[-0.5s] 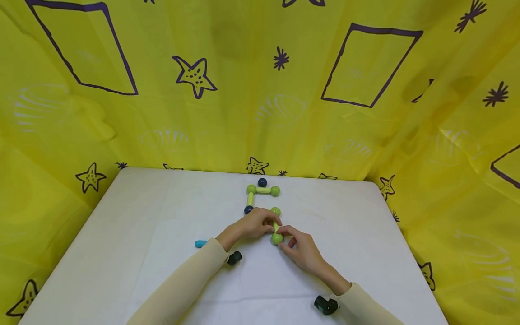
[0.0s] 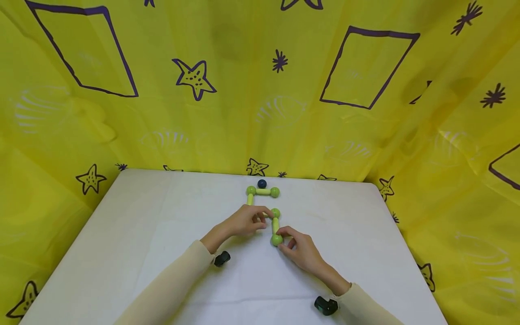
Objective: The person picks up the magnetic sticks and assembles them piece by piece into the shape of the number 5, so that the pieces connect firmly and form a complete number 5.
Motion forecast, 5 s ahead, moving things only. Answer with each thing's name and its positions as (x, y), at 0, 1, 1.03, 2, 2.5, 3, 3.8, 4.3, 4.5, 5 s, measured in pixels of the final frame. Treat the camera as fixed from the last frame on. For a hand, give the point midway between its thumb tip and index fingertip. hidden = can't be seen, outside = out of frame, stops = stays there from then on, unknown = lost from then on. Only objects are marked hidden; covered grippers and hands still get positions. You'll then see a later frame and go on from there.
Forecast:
light blue magnetic stick: (204, 246) (204, 246) (204, 246) (204, 245) (205, 245) (205, 245) (231, 237) (249, 235) (254, 235) (260, 236)
left hand: (273, 223) (230, 224) (229, 225) (214, 245) (212, 247) (213, 247) (238, 239) (257, 238) (262, 238) (267, 239)

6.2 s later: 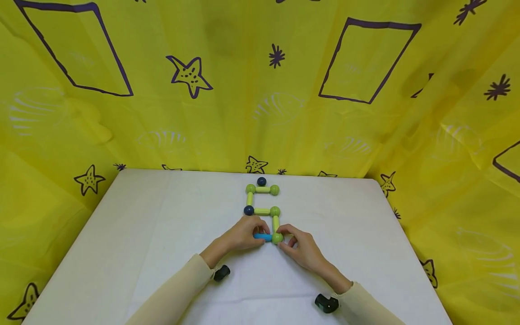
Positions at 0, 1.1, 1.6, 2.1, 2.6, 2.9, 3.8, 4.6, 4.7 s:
left hand: (270, 239) (264, 207) (264, 184) (266, 177) (267, 179) (267, 180) (266, 181) stops

